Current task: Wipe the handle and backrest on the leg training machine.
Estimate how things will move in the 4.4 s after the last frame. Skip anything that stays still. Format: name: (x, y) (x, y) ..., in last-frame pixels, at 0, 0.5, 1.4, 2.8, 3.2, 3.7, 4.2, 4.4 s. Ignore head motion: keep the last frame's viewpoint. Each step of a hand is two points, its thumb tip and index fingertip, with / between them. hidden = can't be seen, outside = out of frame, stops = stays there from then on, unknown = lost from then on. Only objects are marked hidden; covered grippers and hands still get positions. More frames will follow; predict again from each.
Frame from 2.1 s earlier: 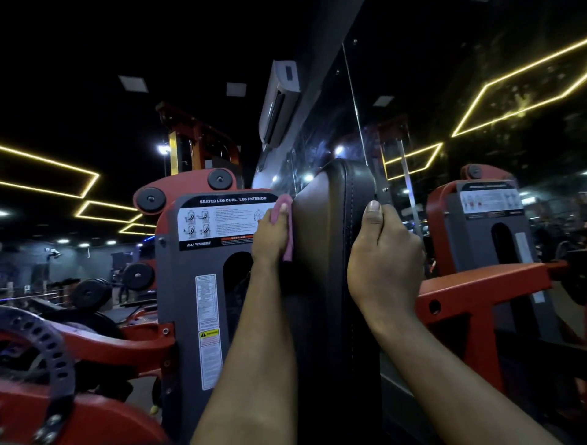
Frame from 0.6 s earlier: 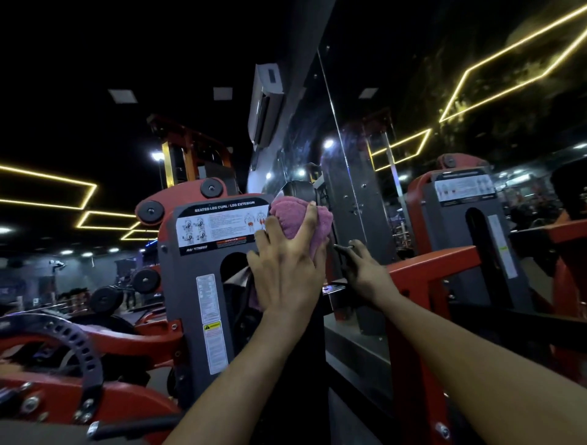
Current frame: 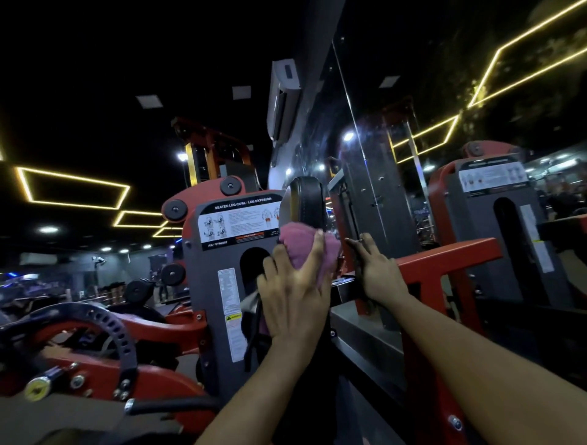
pink cleaning cloth with dark backing: (303, 257) (301, 185) (282, 199) (273, 242) (277, 285) (275, 323) (274, 373) (280, 386)
left hand: (327, 268)/(316, 231) (319, 172)/(321, 162) (302, 178)/(304, 190) (276, 231)/(288, 231) (275, 259)/(286, 265) (269, 296)/(279, 301) (282, 341)/(291, 351) (283, 355)/(293, 362)
right hand: (357, 266)/(347, 236) (350, 251)/(352, 241) (312, 199)/(317, 208) (309, 190)/(320, 201) (305, 189)/(317, 201) (309, 241)/(323, 232) (313, 243)/(318, 252) (314, 244)/(319, 249)

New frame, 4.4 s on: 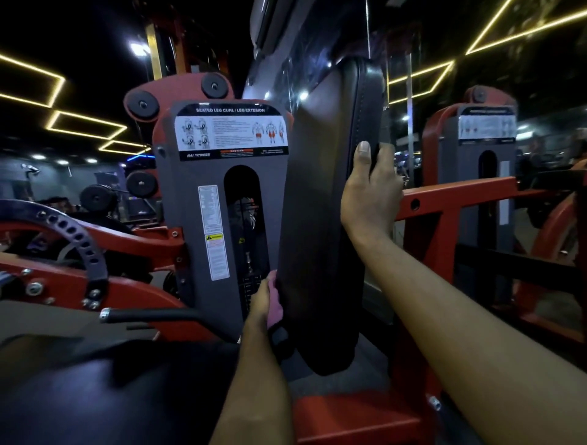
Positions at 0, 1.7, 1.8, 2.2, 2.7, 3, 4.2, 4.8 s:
pink cleaning cloth with dark backing: (274, 302) hidden (328, 322) (334, 286) (345, 268) (351, 164) (296, 201) (283, 25)
right hand: (369, 145)/(364, 156) (371, 211)/(360, 198) (375, 212)/(361, 197) (385, 213)/(361, 194) (389, 210)/(368, 192) (389, 211)/(369, 190) (382, 194)/(371, 202) (415, 22)/(389, 18)

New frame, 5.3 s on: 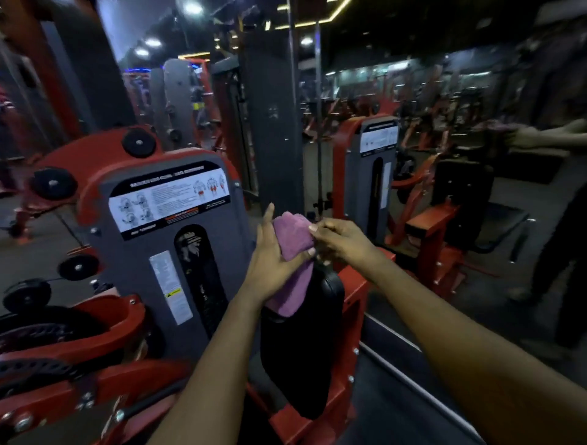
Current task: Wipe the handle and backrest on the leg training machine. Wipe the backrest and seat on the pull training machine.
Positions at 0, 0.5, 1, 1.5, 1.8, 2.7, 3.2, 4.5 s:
pink cleaning cloth with dark backing: (293, 260) (357, 331) hidden hidden hidden hidden hidden hidden
left hand: (317, 249)/(272, 205) (351, 302)/(343, 231) outside unknown
right hand: (309, 229)/(311, 240) (382, 298)/(379, 288) unknown

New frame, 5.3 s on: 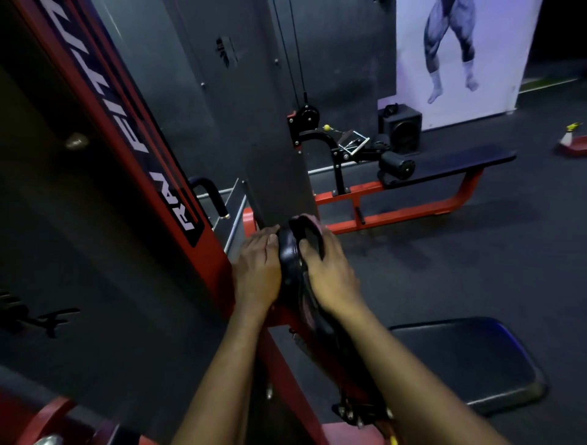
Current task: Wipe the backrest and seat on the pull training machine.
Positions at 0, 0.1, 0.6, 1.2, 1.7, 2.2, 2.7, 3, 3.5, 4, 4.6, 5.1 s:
pink cleaning cloth with dark backing: (308, 262) (311, 254) (314, 255) (315, 245) (308, 239) (320, 250) (334, 273) (337, 279) (348, 300) (354, 309) (355, 314) (364, 325)
left hand: (267, 238)/(275, 230) (268, 237)/(275, 228) (267, 238)/(274, 230) (282, 228)/(278, 222) (278, 224)/(281, 222) (283, 225)/(284, 219) (295, 224)/(291, 217) (299, 221)/(296, 221) (302, 222)/(297, 221) (302, 223)/(297, 219) (302, 228)/(295, 219) (321, 242)/(303, 228)
right hand: (303, 237)/(313, 216) (298, 224)/(305, 210) (298, 251)/(326, 220) (314, 232)/(318, 216) (307, 222)/(311, 203) (320, 243)/(322, 225) (330, 269)/(336, 253) (338, 264)/(342, 251) (346, 282)/(351, 267) (354, 296)/(357, 279) (352, 300)/(356, 281) (361, 311)/(365, 296)

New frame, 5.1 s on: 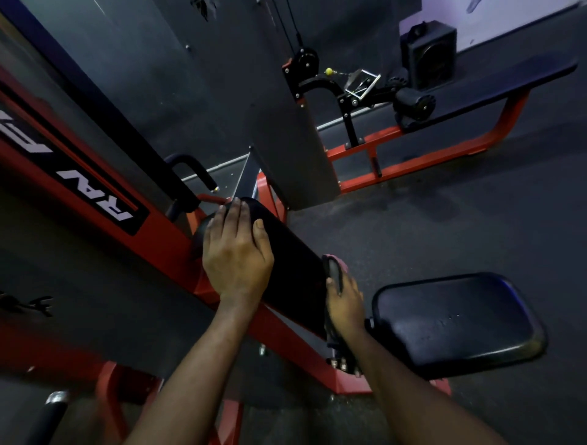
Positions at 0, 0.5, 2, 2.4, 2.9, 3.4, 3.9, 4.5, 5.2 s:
pink cleaning cloth with dark backing: (335, 292) (343, 298) (363, 334) (350, 292) (347, 286) (341, 282) (330, 267) (234, 205) (217, 231)
left hand: (251, 220)/(238, 205) (252, 222)/(239, 207) (253, 221)/(243, 206) (253, 222)/(243, 207) (252, 224)/(242, 205) (251, 224)/(241, 205) (253, 227)/(242, 206) (191, 236)/(198, 217) (194, 238)/(201, 220)
right hand: (331, 278)/(339, 263) (337, 288)/(345, 273) (359, 307)/(362, 309) (341, 272)/(339, 269) (335, 268)/(335, 277) (329, 262)/(329, 265) (316, 248)/(323, 251) (215, 201)/(221, 185) (196, 250)/(200, 218)

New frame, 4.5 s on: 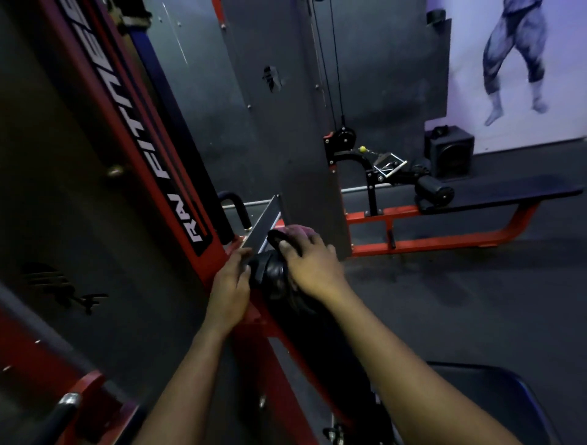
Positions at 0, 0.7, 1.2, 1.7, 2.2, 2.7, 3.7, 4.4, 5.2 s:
pink cleaning cloth with dark backing: (293, 250) (279, 270) (293, 255) (294, 320) (282, 329) (296, 338) (340, 389) (338, 373) (353, 407)
left hand: (249, 268)/(258, 254) (247, 271)/(255, 256) (248, 271)/(255, 256) (250, 264)/(258, 262) (274, 256)/(292, 245) (282, 251)/(294, 246) (307, 290)/(305, 284) stops
right hand: (282, 244)/(285, 231) (257, 282)/(266, 255) (267, 240)/(282, 235) (279, 330)/(295, 305) (270, 347)/(282, 322) (273, 350)/(299, 325) (328, 398)/(352, 376) (333, 365)/(353, 360) (373, 399)/(381, 402)

